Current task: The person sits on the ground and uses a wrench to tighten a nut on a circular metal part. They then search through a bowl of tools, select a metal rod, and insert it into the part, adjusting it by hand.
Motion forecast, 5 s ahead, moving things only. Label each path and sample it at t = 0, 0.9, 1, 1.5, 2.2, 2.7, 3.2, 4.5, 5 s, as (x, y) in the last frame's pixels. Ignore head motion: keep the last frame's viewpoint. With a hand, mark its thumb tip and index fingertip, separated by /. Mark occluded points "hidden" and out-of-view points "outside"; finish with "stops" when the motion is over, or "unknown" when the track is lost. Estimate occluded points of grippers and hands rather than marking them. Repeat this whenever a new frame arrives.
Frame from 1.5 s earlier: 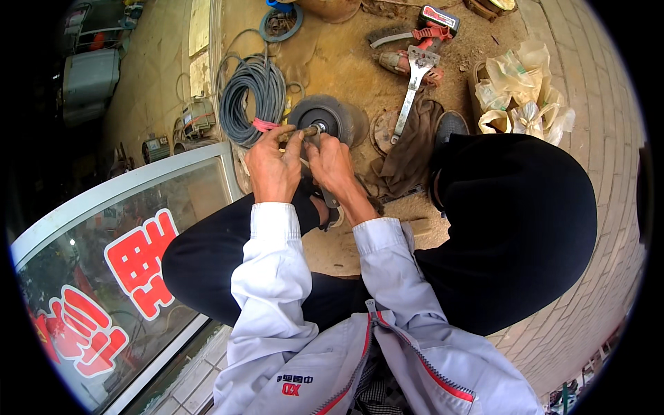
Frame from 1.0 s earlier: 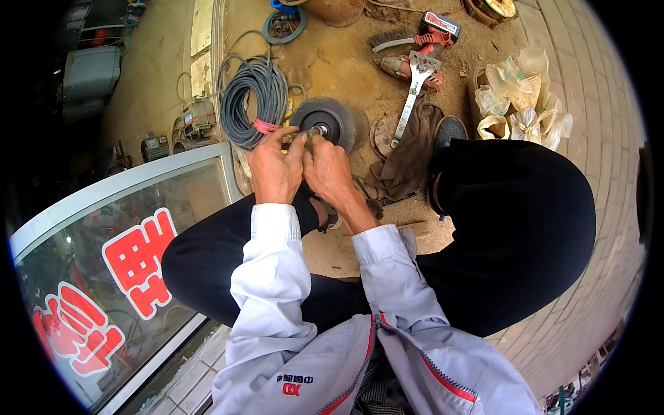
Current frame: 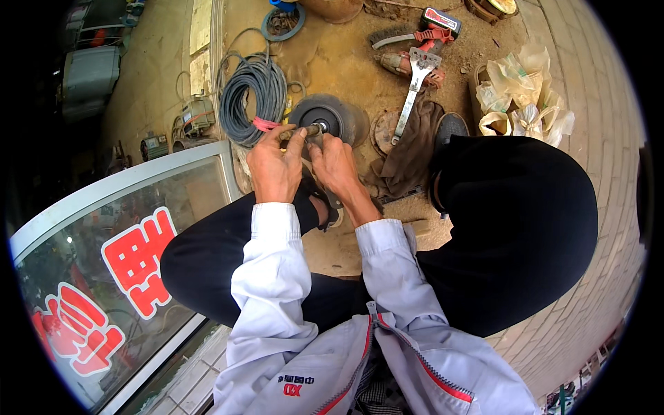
dark round rotor with metal shaft: (325, 120) (323, 121) (325, 121) (325, 121) (325, 121) (320, 131) stops
flat gray metal blade: (327, 190) (327, 191) (327, 191) hidden hidden hidden (428, 117) (425, 129) (425, 129)
left hand: (300, 134)/(291, 131) (299, 132)/(291, 132) (301, 133)/(293, 132) (301, 131)/(291, 130) (299, 131)/(289, 130) (302, 124)/(291, 128) (308, 124)/(299, 127) (309, 131)/(300, 131) (313, 132)/(305, 129)
right hand: (313, 146)/(320, 149) (312, 145)/(318, 148) (312, 144)/(318, 147) (310, 145)/(317, 145) (310, 144)/(317, 148) (370, 141)/(377, 147) (427, 109)/(427, 115) (373, 194)/(375, 188) (367, 205)/(368, 203)

